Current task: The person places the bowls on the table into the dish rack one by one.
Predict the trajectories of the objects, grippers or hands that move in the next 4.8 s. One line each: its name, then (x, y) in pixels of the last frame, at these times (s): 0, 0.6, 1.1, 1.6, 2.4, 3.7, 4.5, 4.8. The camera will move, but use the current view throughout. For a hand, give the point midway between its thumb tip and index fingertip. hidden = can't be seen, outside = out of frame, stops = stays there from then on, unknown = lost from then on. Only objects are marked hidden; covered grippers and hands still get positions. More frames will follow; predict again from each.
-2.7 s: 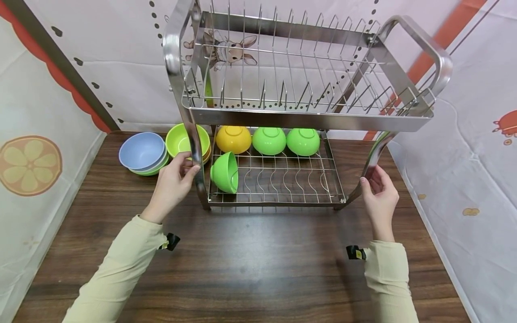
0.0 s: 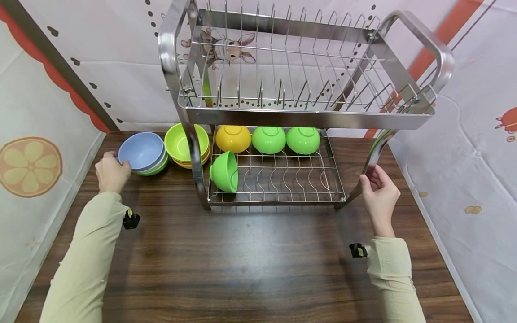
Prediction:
blue plastic bowl: (141, 151) (142, 152) (138, 151) (139, 162) (152, 208) (218, 218) (229, 216) (230, 216)
left hand: (113, 157) (113, 157) (106, 152) (110, 151) (148, 182) (192, 202) (203, 202) (206, 202)
right hand: (366, 170) (365, 170) (365, 170) (365, 170) (366, 170) (362, 173) (260, 222) (245, 240)

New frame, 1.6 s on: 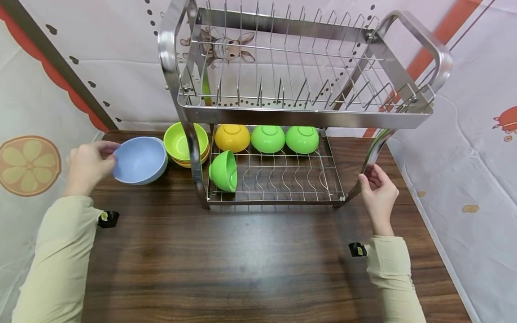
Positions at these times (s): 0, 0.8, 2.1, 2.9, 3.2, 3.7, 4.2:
blue plastic bowl: (138, 161) (151, 207) (217, 217) (229, 215) (230, 215) (233, 218) (237, 213)
left hand: (109, 150) (148, 181) (192, 201) (203, 201) (206, 201) (210, 202) (212, 193)
right hand: (364, 169) (364, 169) (361, 172) (259, 221) (244, 239) (242, 243) (249, 237)

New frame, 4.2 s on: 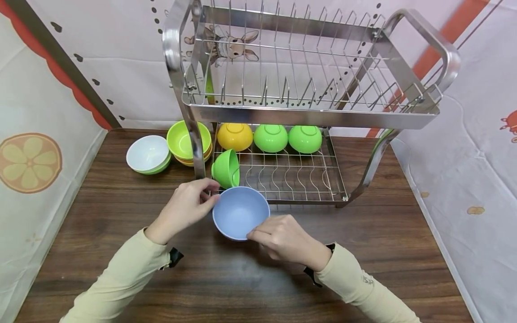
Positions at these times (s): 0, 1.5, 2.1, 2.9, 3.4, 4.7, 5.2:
blue plastic bowl: (241, 213) (258, 176) (254, 170) (245, 171) stops
left hand: (215, 192) (195, 165) stops
right hand: (252, 237) (269, 188) (264, 177) (250, 176) (247, 177) (242, 181) (257, 178)

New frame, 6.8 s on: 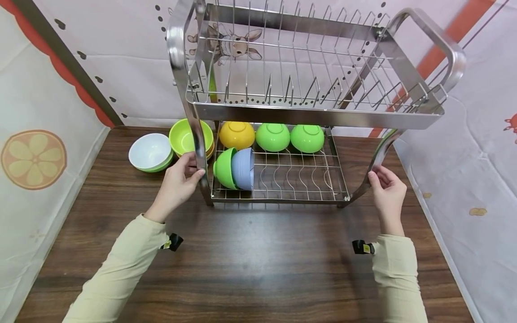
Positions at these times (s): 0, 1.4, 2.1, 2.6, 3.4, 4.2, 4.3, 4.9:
white plastic bowl: (149, 151) (151, 150) (150, 150) (150, 151) (146, 151) (149, 173) (151, 180) (178, 207)
left hand: (198, 164) (122, 146) (126, 158) (122, 157) (115, 151) (124, 156) (128, 161) (159, 186)

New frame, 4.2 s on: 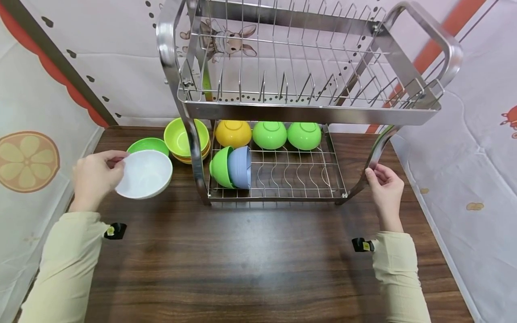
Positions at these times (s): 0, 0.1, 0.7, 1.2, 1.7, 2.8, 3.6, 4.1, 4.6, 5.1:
white plastic bowl: (143, 174) (146, 181) (173, 208) (209, 215) (229, 214) (245, 210) (251, 205) (263, 196) (274, 176) (271, 162)
left hand: (117, 157) (122, 162) (154, 187) (188, 195) (206, 195) (220, 195) (223, 184) (186, 158) (190, 161) (190, 161)
right hand: (367, 168) (367, 168) (367, 168) (367, 168) (368, 168) (245, 235) (256, 229) (267, 221) (277, 196) (280, 174)

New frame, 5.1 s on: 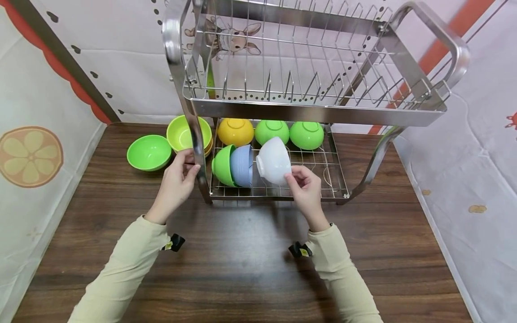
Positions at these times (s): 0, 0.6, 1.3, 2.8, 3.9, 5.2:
white plastic bowl: (274, 161) (269, 164) (264, 168) (257, 167) stops
right hand: (283, 173) (278, 170) (268, 172) (253, 177) (302, 172) (371, 167)

